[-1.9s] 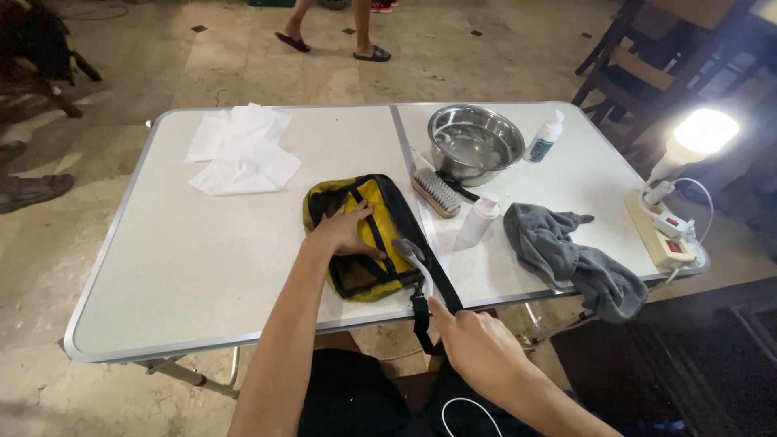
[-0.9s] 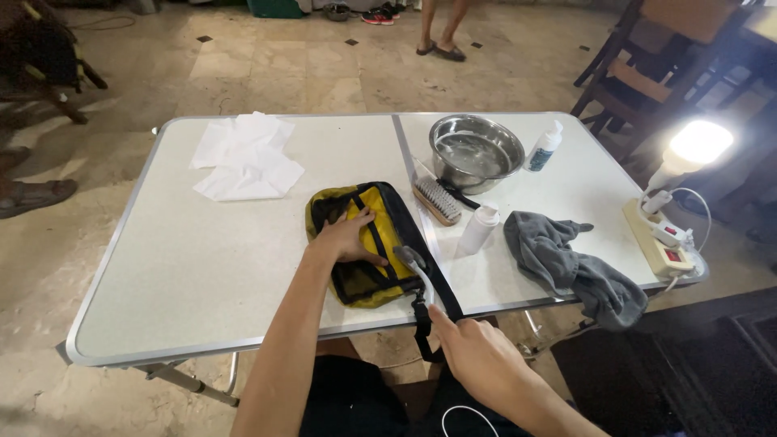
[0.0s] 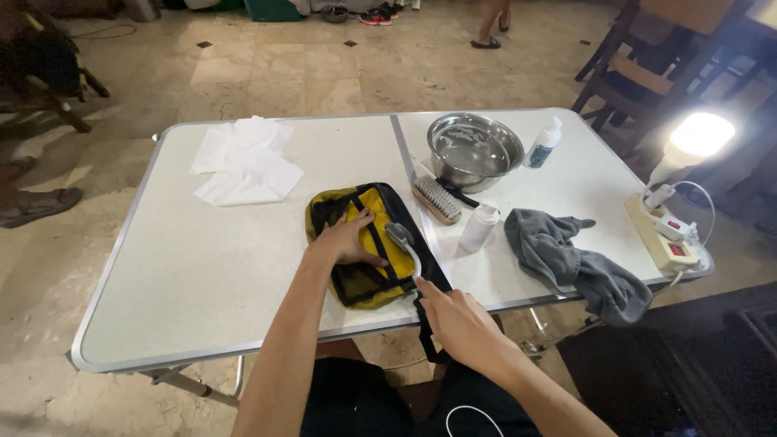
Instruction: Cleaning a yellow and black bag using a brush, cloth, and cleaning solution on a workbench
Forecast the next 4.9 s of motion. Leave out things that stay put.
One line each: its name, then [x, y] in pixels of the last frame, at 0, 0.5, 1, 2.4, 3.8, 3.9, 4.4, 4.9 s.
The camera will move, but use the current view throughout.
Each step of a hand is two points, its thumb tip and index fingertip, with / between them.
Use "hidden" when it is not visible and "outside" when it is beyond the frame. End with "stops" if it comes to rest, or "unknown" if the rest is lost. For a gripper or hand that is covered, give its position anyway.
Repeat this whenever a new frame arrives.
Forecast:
gray long-handled scrub brush: [418, 266] [416, 259] [425, 268] [425, 279] [429, 278] [423, 267] [429, 276] [430, 277]
right hand: [424, 305]/[416, 279] [425, 299]/[416, 274] [436, 304]/[425, 284] [436, 319]/[423, 297] [442, 319]/[433, 295] [431, 305]/[423, 282] [440, 317]/[430, 295] [443, 316]/[434, 294]

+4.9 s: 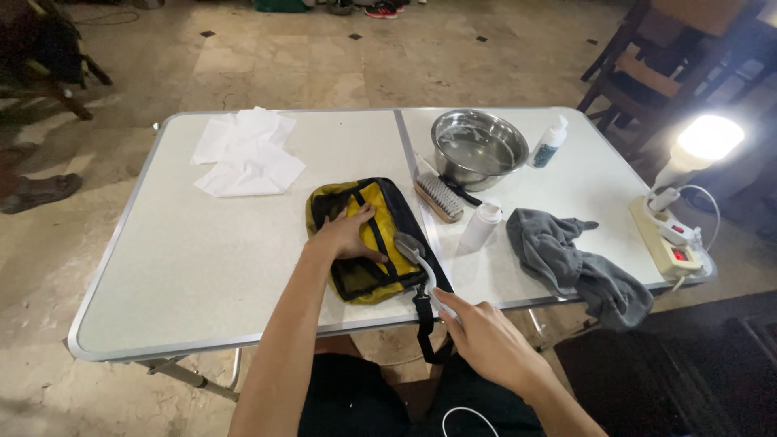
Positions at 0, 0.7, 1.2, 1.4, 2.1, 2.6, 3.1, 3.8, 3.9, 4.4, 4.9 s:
right hand: [442, 316]/[434, 292] [436, 309]/[428, 286] [434, 304]/[426, 281] [453, 322]/[442, 298] [440, 313]/[431, 290] [439, 304]/[432, 283] [452, 315]/[437, 290] [437, 300]/[428, 277] [451, 317]/[437, 293] [457, 314]/[442, 292] [458, 313]/[438, 295]

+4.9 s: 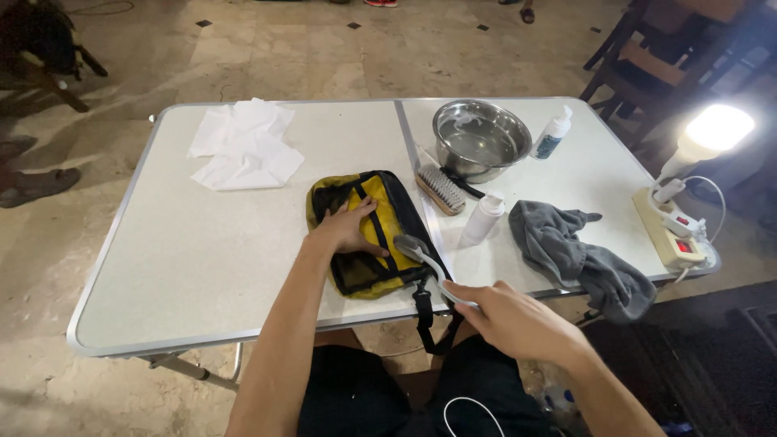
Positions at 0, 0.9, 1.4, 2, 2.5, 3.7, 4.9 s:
gray long-handled scrub brush: [439, 273] [396, 217] [412, 234] [435, 264] [433, 253] [543, 166] [545, 167]
left hand: [392, 258]/[376, 202] [398, 250]/[366, 188] [394, 258]/[359, 190] stops
right hand: [459, 309]/[439, 290] [403, 248]/[396, 235] [421, 269]/[407, 247] [448, 301]/[434, 282] [453, 298]/[435, 279] [564, 208]/[552, 185] [553, 199]/[561, 175]

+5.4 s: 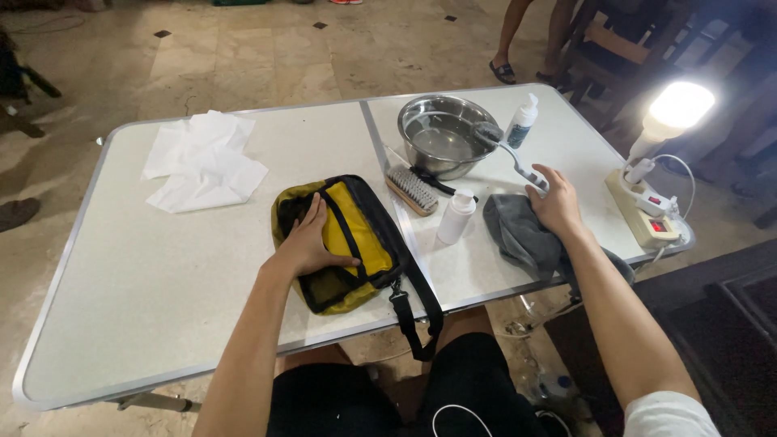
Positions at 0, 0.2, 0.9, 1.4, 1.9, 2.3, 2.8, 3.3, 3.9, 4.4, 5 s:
yellow and black bag: [337, 242] [338, 243] [336, 243] [332, 243] [329, 247] [333, 245] [332, 246] [336, 245] [330, 247] [339, 249] [353, 257]
dark gray cloth: [549, 246] [549, 246] [561, 234] [420, 273] [391, 261] [404, 281] [379, 269] [381, 310] [301, 233] [211, 261] [208, 261]
right hand: [527, 188]/[532, 163] [514, 196]/[523, 180] [592, 206]/[607, 195] [420, 207]/[426, 175] [345, 216]/[338, 198] [358, 241]/[365, 231] [358, 186]/[360, 189] [370, 276]/[380, 268] [342, 177]/[329, 163] [391, 299]/[376, 294] [426, 290]/[415, 284]

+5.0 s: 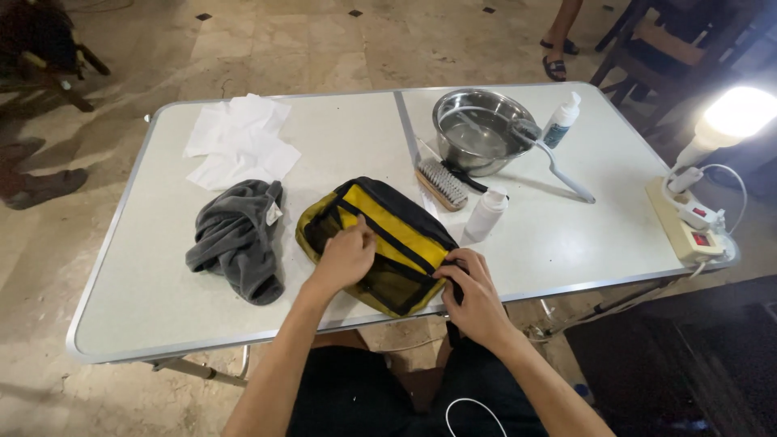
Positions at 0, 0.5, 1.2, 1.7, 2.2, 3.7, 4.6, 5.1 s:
yellow and black bag: [378, 246] [381, 237] [362, 251] stops
gray long-handled scrub brush: [552, 161] [552, 161] [552, 161] [552, 161] [552, 161] [549, 164] [553, 125] [559, 117]
plain white plastic bottle: [484, 215] [484, 215] [485, 219] [426, 217] [424, 213] [532, 207] stops
left hand: [378, 240]/[373, 230] [377, 200]/[357, 205] [382, 230]/[381, 223] [411, 244]/[397, 215] [410, 241]/[395, 221] stops
right hand: [447, 284]/[437, 278] [440, 286]/[431, 281] [471, 213]/[503, 187] [427, 232]/[408, 191] [426, 228]/[409, 190] [559, 187]/[566, 183] [576, 140]/[579, 132] [582, 140]/[584, 132]

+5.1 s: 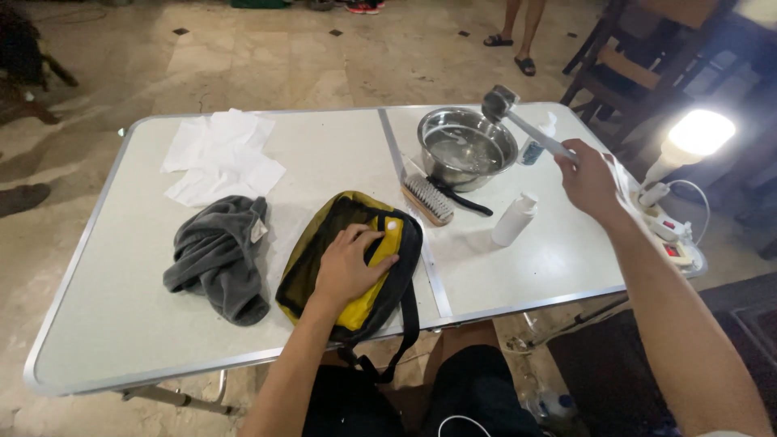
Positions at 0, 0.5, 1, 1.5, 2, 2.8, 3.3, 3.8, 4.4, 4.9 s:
yellow and black bag: [351, 266] [331, 261] [338, 262] stops
gray long-handled scrub brush: [537, 134] [532, 147] [417, 265] [418, 270] [410, 262] [414, 267] [420, 268] [420, 271] [412, 257] [408, 255]
left hand: [397, 257]/[381, 235] [374, 262]/[369, 237] [383, 264]/[376, 267] [381, 269]/[378, 268] [382, 269]/[379, 264] [381, 272]/[378, 266] [381, 270]/[377, 264] stops
right hand: [559, 155]/[560, 148] [555, 180]/[559, 168] [448, 293]/[439, 259] [449, 304]/[431, 274] [440, 294]/[428, 265] [437, 292]/[433, 271] [444, 291]/[438, 270] [446, 294]/[439, 271] [436, 283]/[434, 261] [431, 276]/[428, 255]

